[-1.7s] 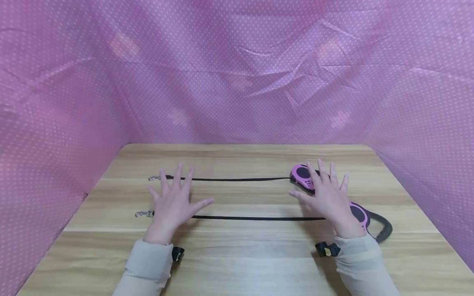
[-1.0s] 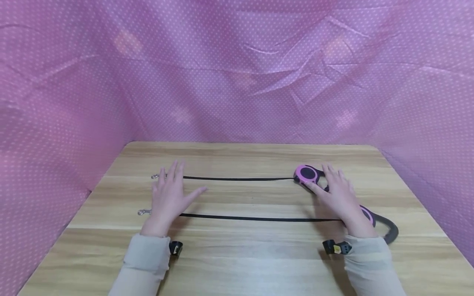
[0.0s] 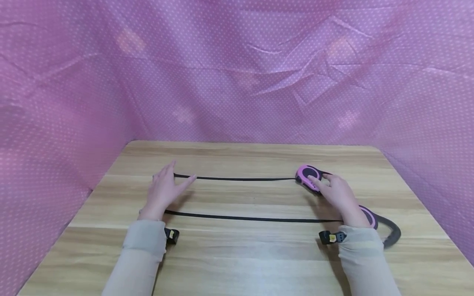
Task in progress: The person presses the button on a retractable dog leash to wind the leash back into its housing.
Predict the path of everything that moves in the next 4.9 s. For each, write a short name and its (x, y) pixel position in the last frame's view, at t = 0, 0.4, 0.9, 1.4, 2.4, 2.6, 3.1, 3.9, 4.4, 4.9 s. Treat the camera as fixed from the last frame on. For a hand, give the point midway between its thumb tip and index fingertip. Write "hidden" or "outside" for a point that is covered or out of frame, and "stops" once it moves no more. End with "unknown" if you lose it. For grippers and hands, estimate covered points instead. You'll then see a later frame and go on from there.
left hand: (181, 167) (177, 168) (177, 172) (180, 175) (167, 186) (167, 188) (168, 181) (165, 175) (163, 172) (162, 172)
right hand: (313, 175) (310, 178) (308, 183) (310, 188) (311, 194) (311, 194) (308, 194) (305, 192) stops

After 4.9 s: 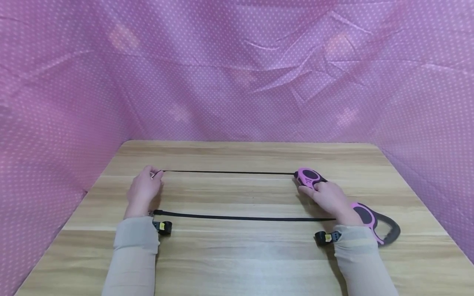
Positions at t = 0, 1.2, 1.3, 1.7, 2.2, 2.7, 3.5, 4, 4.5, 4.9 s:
pink and black retractable dog leash: (311, 176) (311, 176) (311, 176) (311, 176) (310, 177) (309, 176) (307, 171) stops
left hand: (158, 171) (158, 171) (159, 171) (163, 172) (167, 173) (172, 174) (177, 173) (180, 173) stops

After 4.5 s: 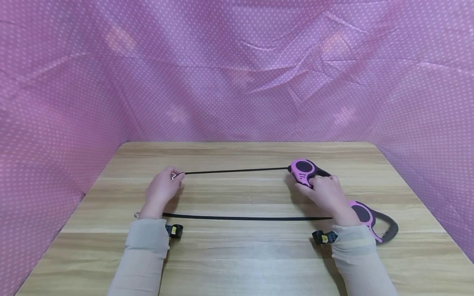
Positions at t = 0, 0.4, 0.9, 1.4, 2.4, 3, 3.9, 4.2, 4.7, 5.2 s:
pink and black retractable dog leash: (304, 169) (303, 168) (302, 168) (301, 167) (297, 169) (293, 171) (287, 172) (285, 174) (282, 175) (279, 175)
left hand: (179, 175) (181, 174) (184, 173) (185, 173) (191, 175) (194, 176) (201, 178) (203, 178) (205, 179) (207, 180)
right hand: (301, 190) (300, 190) (300, 190) (299, 190) (295, 192) (292, 193) (287, 195) (285, 197) (282, 199) (281, 199)

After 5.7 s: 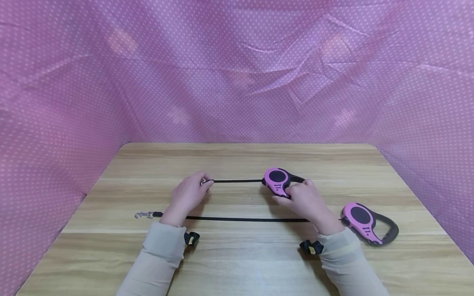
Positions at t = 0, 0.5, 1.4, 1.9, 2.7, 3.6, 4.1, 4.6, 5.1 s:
pink and black retractable dog leash: (278, 178) (276, 179) (275, 180) (273, 180) (271, 182) (266, 185) (265, 185) stops
left hand: (209, 181) (211, 183) (215, 186) (216, 188) (221, 190) (224, 192) stops
right hand: (279, 201) (279, 202) (277, 203) (276, 204) (274, 205) (271, 208) stops

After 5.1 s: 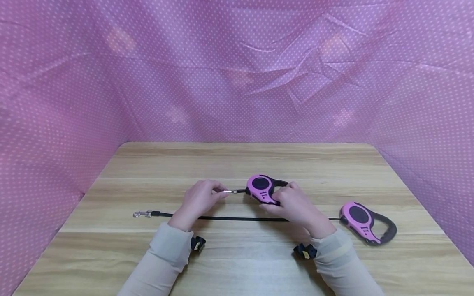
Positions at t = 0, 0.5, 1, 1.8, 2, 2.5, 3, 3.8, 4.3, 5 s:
right hand: (266, 209) (265, 210) (265, 209) (264, 208) (264, 209) (264, 209) (264, 208) (263, 208) (264, 206) (268, 195)

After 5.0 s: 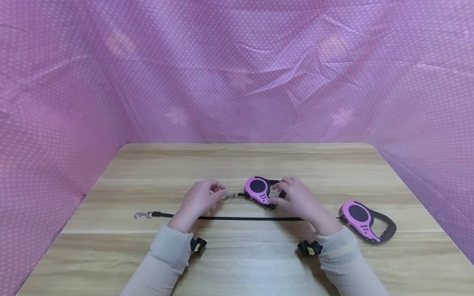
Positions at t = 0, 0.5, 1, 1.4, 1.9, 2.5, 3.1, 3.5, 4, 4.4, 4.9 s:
left hand: (223, 190) (214, 196) (200, 201) (186, 204) (176, 207) (165, 214) (160, 214) (158, 215) (156, 219) (155, 219) (158, 214)
right hand: (267, 194) (282, 197) (296, 199) (311, 204) (328, 212) (348, 221) (359, 232) (361, 234) (363, 244) (362, 243) (359, 240)

